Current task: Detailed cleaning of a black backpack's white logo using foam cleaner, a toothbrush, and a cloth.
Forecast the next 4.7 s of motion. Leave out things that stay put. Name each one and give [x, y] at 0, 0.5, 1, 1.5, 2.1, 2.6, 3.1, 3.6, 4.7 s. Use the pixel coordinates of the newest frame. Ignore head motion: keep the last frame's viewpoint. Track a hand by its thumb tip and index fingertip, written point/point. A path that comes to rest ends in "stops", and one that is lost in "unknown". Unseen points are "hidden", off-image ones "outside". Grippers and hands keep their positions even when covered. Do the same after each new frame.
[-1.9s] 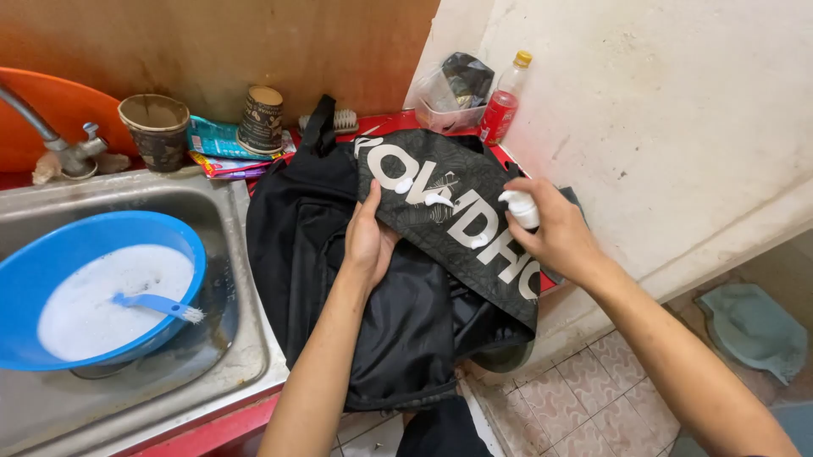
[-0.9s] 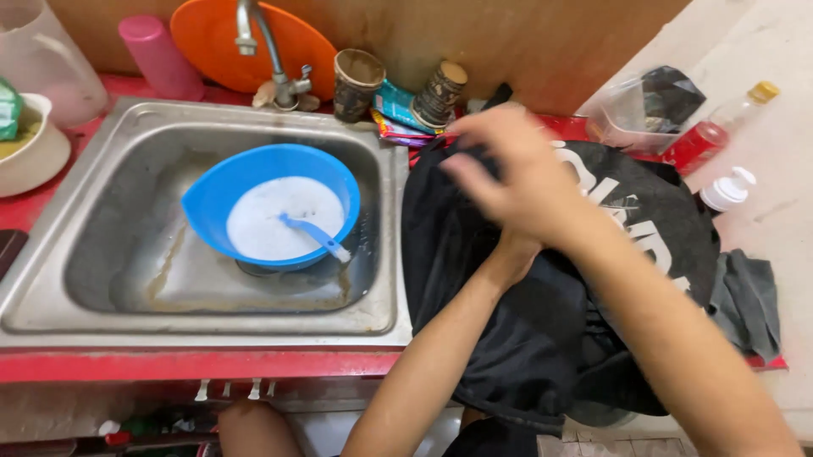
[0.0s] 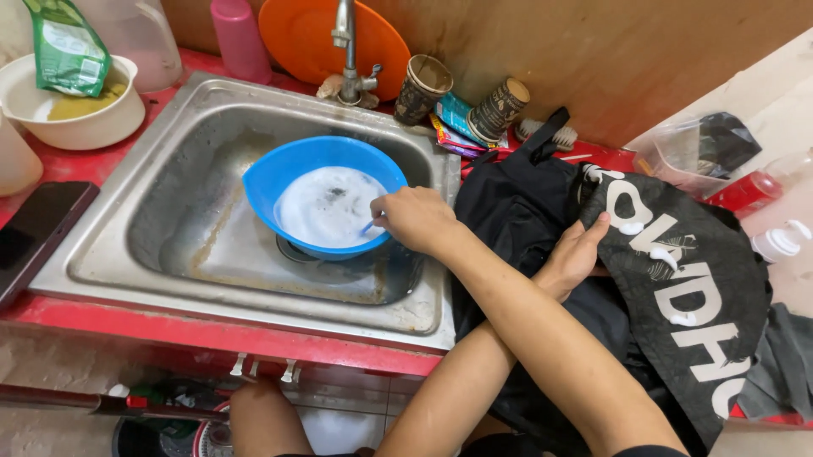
black backpack with white logo: [610, 289] [608, 288] [602, 284] [589, 280] [575, 287] [577, 285] [581, 289] [584, 291] [551, 289]
blue long-handled brush: [375, 221] [374, 201] [386, 215] [458, 159] [693, 275] [659, 241] [657, 264] [737, 273] [718, 281]
left hand: [604, 213]/[607, 217] [612, 213]/[612, 214] [618, 212]/[612, 211] [593, 200]/[558, 210] [600, 206]/[613, 194] [602, 205]/[620, 194] [608, 205]/[629, 197] [624, 213]/[640, 202] [592, 248]/[592, 250]
right hand: [380, 222]/[381, 220] [382, 219]/[385, 219] [381, 222]/[384, 221] [479, 176]/[473, 169] [706, 318]/[715, 288] [672, 274]/[649, 251] [663, 297]/[645, 275] [737, 303]/[730, 266] [716, 300]/[702, 276]

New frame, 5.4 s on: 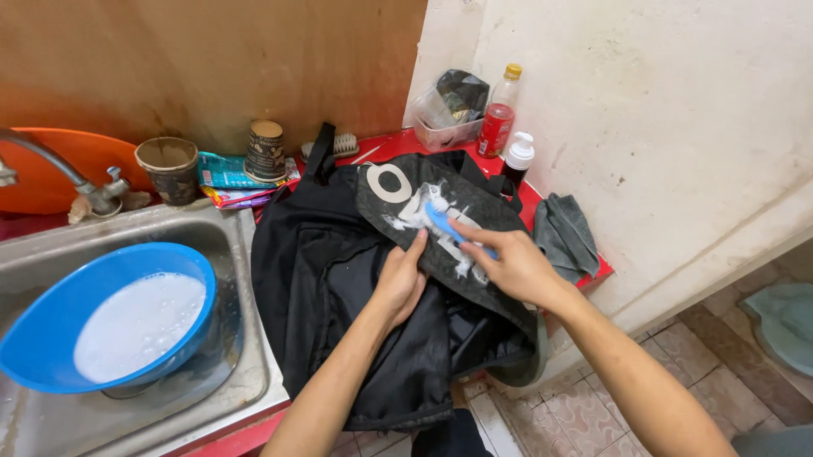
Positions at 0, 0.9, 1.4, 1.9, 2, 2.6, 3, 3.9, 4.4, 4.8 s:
blue long-handled brush: [457, 232] [452, 238] [466, 240] [469, 250] [459, 274] [483, 339] [441, 206] [413, 210] [420, 210] [386, 242]
left hand: [427, 229]/[435, 221] [404, 219]/[425, 215] [387, 214]/[419, 202] [390, 216]/[425, 207] [388, 215]/[428, 209] [371, 201]/[398, 188] [369, 202]/[405, 188] [367, 200]/[395, 192] [367, 204]/[395, 195] [359, 205]/[388, 194]
right hand: [464, 251]/[448, 229] [470, 266]/[454, 252] [476, 263]/[462, 245] [473, 272]/[463, 249] [456, 291]/[443, 264] [490, 348]/[498, 351] [463, 236]/[440, 211] [438, 234]/[417, 217] [438, 235]/[420, 211] [415, 267]/[391, 244]

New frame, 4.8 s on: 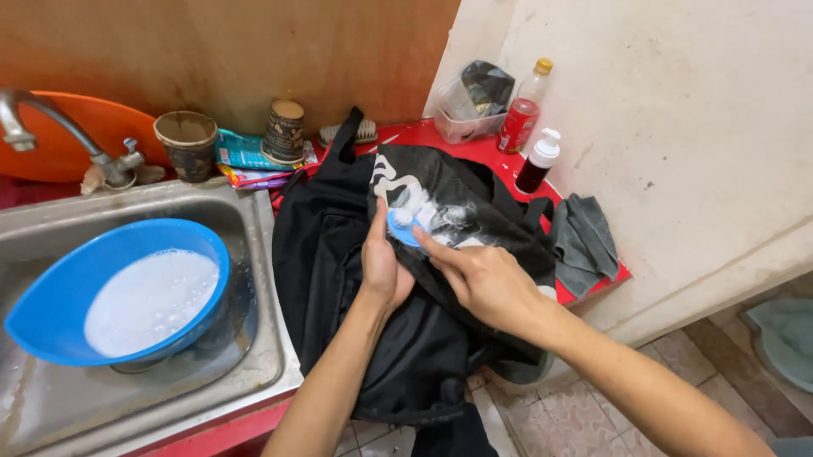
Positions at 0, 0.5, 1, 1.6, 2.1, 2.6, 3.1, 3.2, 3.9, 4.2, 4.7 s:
black backpack with white logo: [412, 270] [412, 269] [411, 270] [408, 272] [414, 274] [415, 280] [416, 274] [410, 280] [414, 272] [429, 279] [406, 276]
blue long-handled brush: [410, 234] [407, 237] [404, 236] [445, 196] [438, 202] [423, 226] [413, 237] [448, 213] [424, 215] [270, 238] [169, 249]
left hand: [383, 193]/[412, 185] [379, 191]/[411, 182] [373, 194]/[405, 183] [387, 189]/[417, 178] [378, 188]/[415, 179] [379, 193]/[414, 183] [382, 186]/[427, 178] [382, 187]/[426, 176] [380, 185]/[421, 177] [383, 185]/[415, 177] [373, 191]/[406, 178]
right hand: [439, 261]/[415, 236] [435, 268]/[412, 244] [429, 265]/[408, 243] [465, 223]/[446, 200] [465, 239]/[448, 217] [450, 261]/[433, 238] [439, 273]/[420, 250] [463, 241]/[449, 217] [449, 250]/[429, 227] [295, 263]/[259, 223] [457, 179]/[443, 165]

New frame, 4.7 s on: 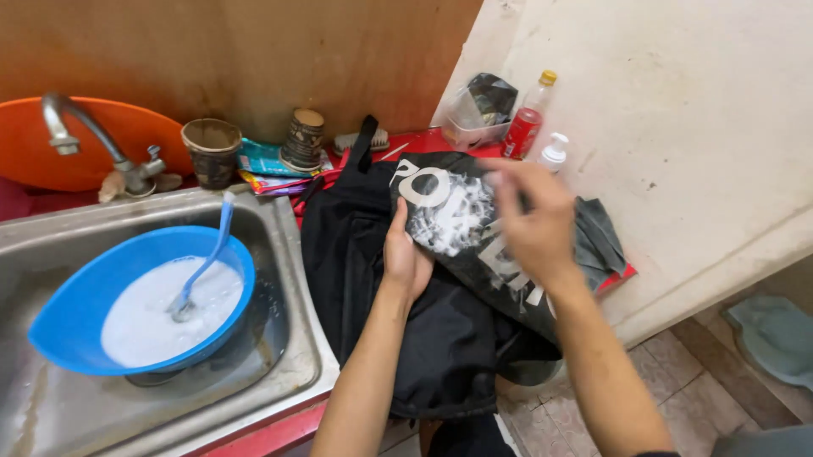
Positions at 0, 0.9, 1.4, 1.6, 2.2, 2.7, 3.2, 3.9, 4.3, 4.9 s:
grey cloth: [597, 241] [413, 238] [433, 206] [433, 185] [466, 228] [591, 219] [528, 146] [570, 222] [594, 226] [443, 222]
left hand: [404, 191]/[432, 180] [391, 189]/[421, 178] [410, 188]/[440, 174] [404, 190]/[431, 176] [402, 191]/[432, 181] [399, 191]/[426, 179] [406, 190]/[423, 179] [396, 192]/[406, 183] [395, 193]/[400, 186] [409, 188]/[427, 183]
right hand: [495, 176]/[481, 163] [422, 254]/[401, 218] [438, 207]/[430, 178] [425, 194]/[418, 162] [466, 253]/[455, 232] [594, 225]/[592, 190] [530, 165]/[517, 138] [582, 244]/[566, 208] [611, 241]/[600, 222] [455, 234]/[447, 216]

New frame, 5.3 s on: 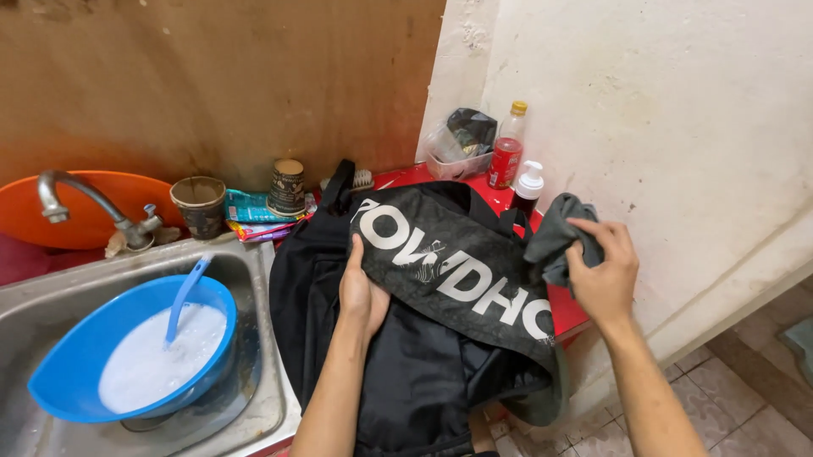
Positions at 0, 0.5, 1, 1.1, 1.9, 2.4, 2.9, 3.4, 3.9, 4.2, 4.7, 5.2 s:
black backpack with white logo: [409, 311] [411, 312] [420, 306] [423, 309] [415, 308] [423, 302] [425, 306] [419, 310] [416, 310] [410, 316] [410, 319] [413, 310]
foam cleaner bottle with white pump: [526, 190] [526, 190] [526, 190] [526, 190] [526, 190] [526, 190] [526, 190] [531, 184] [552, 145] [456, 216] [432, 217] [535, 146]
grey cloth: [559, 239] [576, 252] stops
left hand: [357, 232]/[381, 219] [355, 232]/[378, 216] [374, 202]/[398, 183] [373, 205]/[400, 185] [359, 232]/[372, 220] [354, 233]/[369, 234] [350, 224]/[362, 255] [366, 230]/[385, 227] [365, 226]/[382, 212] [399, 235]/[395, 216] [379, 231]/[395, 211] [376, 238]/[379, 222]
right hand: [577, 245]/[571, 221] [534, 357]/[533, 351] [553, 368]/[554, 361] [549, 375]/[552, 368] [409, 335]/[415, 322] [234, 313]/[230, 301] [252, 297]/[243, 288] [519, 191]/[562, 158] [543, 137]/[572, 103] [441, 234]/[412, 173] [427, 232]/[406, 179] [510, 138]/[544, 93]

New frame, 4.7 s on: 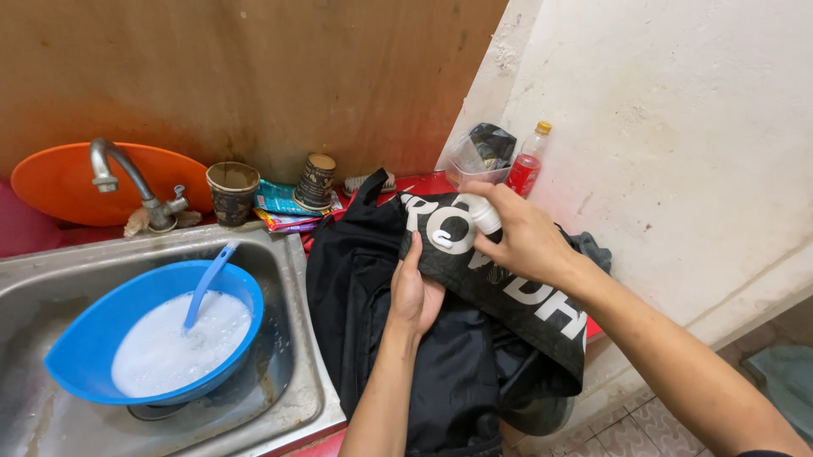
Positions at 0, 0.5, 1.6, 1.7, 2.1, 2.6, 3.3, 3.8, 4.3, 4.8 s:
black backpack with white logo: [442, 317] [440, 310] [450, 287] [441, 282] [457, 312] [434, 314] [440, 321] [443, 322] [446, 312] [450, 305]
foam cleaner bottle with white pump: [484, 217] [568, 161] hidden hidden [553, 206] stops
blue long-handled brush: [206, 286] [206, 286] [216, 269] [238, 279] [239, 248] [442, 243] [453, 251] [503, 212] [486, 191] [468, 193]
left hand: [418, 229]/[432, 212] [410, 237]/[410, 222] [402, 226]/[401, 242] [404, 222]/[405, 234] [480, 243]/[484, 250] [402, 229]/[420, 216] [414, 231]/[428, 222] stops
right hand: [474, 232]/[458, 179] [543, 152]/[577, 114] [209, 336]/[189, 330] [210, 327]/[210, 328] [280, 246]/[255, 254] [472, 274]/[451, 256] [459, 272]/[446, 237] [490, 227]/[467, 218] [442, 240]/[432, 230] [434, 243]/[432, 217]

